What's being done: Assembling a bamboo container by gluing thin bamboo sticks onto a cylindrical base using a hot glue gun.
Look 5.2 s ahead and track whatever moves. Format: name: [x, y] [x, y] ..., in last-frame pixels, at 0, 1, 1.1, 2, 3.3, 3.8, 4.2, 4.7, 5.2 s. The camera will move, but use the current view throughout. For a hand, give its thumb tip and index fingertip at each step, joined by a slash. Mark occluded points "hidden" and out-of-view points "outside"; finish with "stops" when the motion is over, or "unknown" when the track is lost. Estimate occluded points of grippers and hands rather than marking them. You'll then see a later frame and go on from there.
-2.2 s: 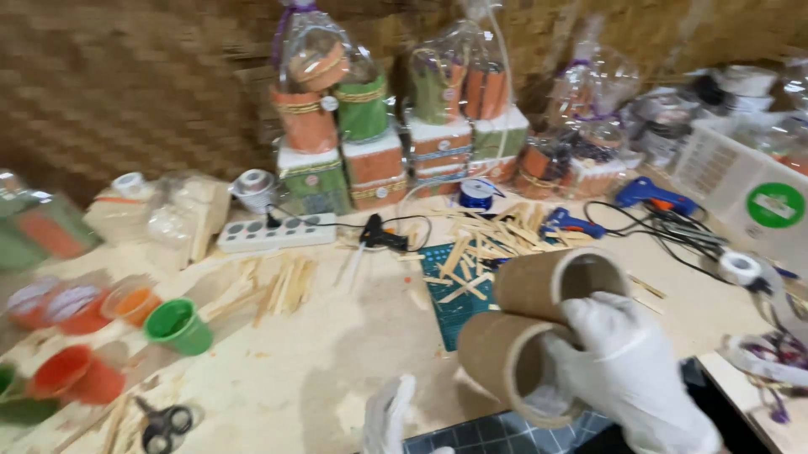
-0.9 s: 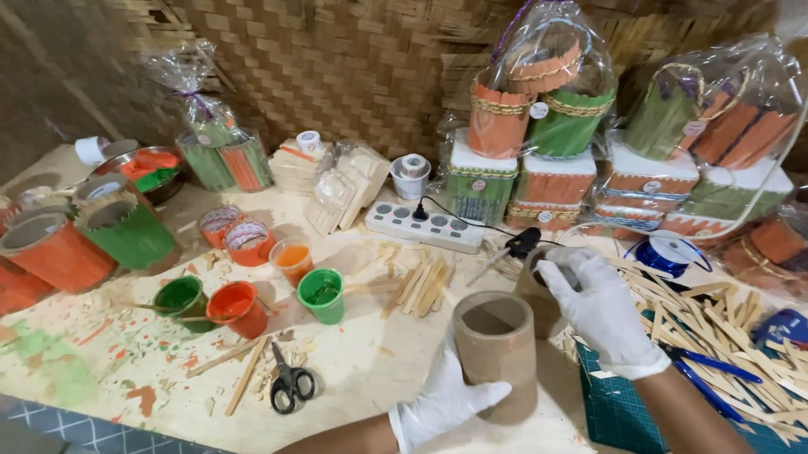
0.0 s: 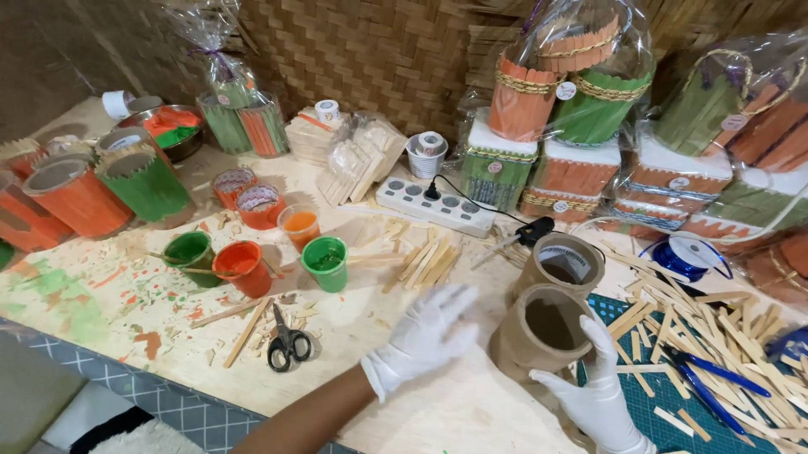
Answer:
long flat bamboo stick: hidden [426, 256] [426, 262] [527, 369] [537, 355] [536, 355] [540, 354] [537, 363] [534, 362]
left hand: [470, 327]/[470, 290] [420, 253]/[423, 251] [422, 257]/[425, 254] [518, 373]/[517, 383] [529, 362]/[506, 367] [529, 363]/[516, 365] [521, 362]/[515, 365] [495, 365]/[511, 365] [363, 120]/[364, 84]
right hand: [536, 379]/[583, 320] [543, 366]/[581, 307] [546, 363]/[578, 306] [562, 372]/[570, 346] [536, 359]/[561, 333] [535, 360]/[562, 333] [534, 357]/[560, 334] [538, 356]/[559, 333] [537, 354]/[546, 337]

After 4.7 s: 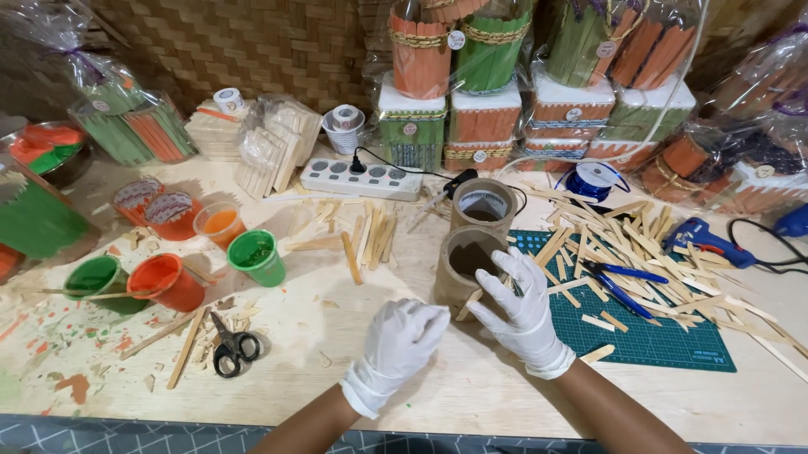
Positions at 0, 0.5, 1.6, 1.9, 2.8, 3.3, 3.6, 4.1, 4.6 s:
plain brown cardboard tube: [470, 271] [472, 269] [474, 266] [473, 270] [470, 270] [470, 270] [475, 280] [464, 359] [467, 361]
long flat bamboo stick: [468, 305] [469, 304] [471, 300] [471, 302] [468, 305] [468, 305] [470, 311] [462, 348] [471, 354]
left hand: [432, 316]/[444, 312] [226, 95]/[211, 54] [474, 298]/[475, 268] [474, 296]/[475, 268] [473, 294]/[473, 265] [473, 295]/[473, 265] [476, 296]/[452, 239] [470, 305]/[434, 288] [471, 319]/[429, 292]
right hand: [471, 299]/[481, 273] [471, 298]/[473, 279] [467, 309]/[501, 257] [466, 306]/[488, 260] [473, 303]/[486, 263] [474, 300]/[486, 261] [478, 301]/[506, 246] [473, 322]/[482, 291] [457, 396]/[491, 291]

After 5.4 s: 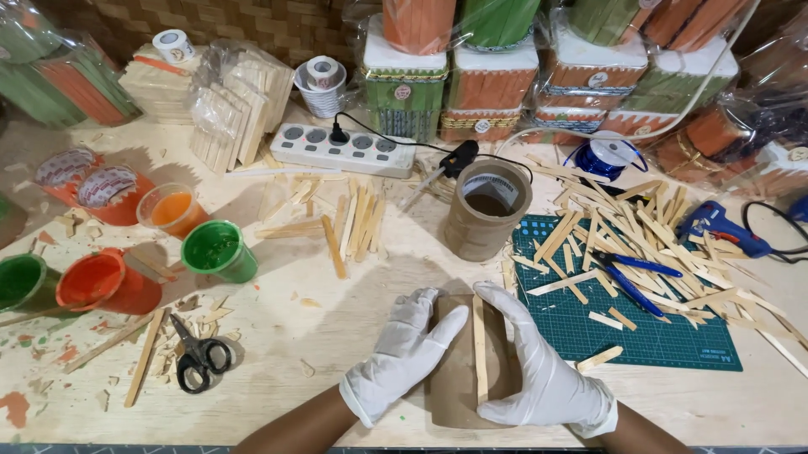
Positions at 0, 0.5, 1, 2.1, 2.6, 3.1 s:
plain brown cardboard tube: [472, 359] [477, 318] [466, 285] stops
long flat bamboo stick: [481, 351] [501, 342] [518, 315] [521, 341] stops
left hand: [460, 314]/[444, 295] [474, 327]/[458, 290] [467, 344]/[446, 256] [342, 411]/[383, 385] outside/[744, 442] outside/[478, 442]
right hand: [476, 407]/[487, 289] [478, 399]/[549, 325] [498, 374]/[564, 315] unknown

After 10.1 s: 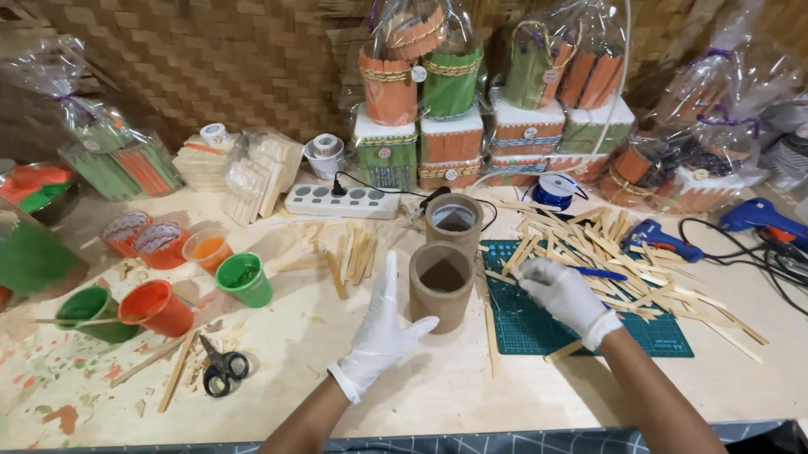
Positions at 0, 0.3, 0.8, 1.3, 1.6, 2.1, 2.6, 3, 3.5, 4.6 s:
thin pale bamboo stick: [505, 279] [481, 299] [461, 319] [463, 314] [461, 313] [457, 311] [453, 309] [450, 307] [556, 295] [534, 270]
left hand: [434, 320]/[392, 255] [447, 318]/[432, 267] [445, 317]/[434, 268] [445, 314]/[436, 271] [445, 314]/[435, 270] [444, 313]/[431, 267] stops
right hand: [523, 285]/[519, 273] [476, 305]/[474, 270] [444, 300]/[439, 285] [444, 308]/[448, 277] [445, 307]/[448, 278] [446, 305]/[446, 278] [445, 300]/[443, 279] [449, 296]/[449, 284] [544, 268]/[550, 242] [482, 362]/[471, 295]

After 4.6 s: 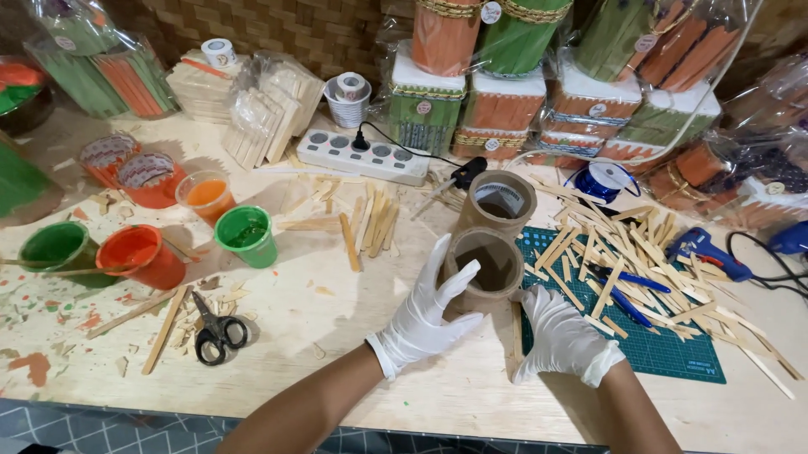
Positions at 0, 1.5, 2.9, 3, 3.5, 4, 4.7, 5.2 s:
long flat bamboo stick: [518, 330] [497, 308] [500, 299] [498, 300] [491, 302] [492, 304] [494, 305] [506, 315]
left hand: [485, 314]/[482, 261] [477, 320]/[481, 265] [476, 318]/[484, 267] [475, 318]/[483, 268] [475, 318]/[483, 271] [474, 318]/[483, 268] [473, 318]/[483, 268] [481, 328]/[458, 278]
right hand: [511, 368]/[505, 290] [497, 306]/[496, 299] [496, 298]/[496, 281] [495, 297]/[494, 285] [490, 300]/[488, 291] [485, 302]/[483, 290] [485, 304]/[494, 293] [503, 308]/[509, 306]

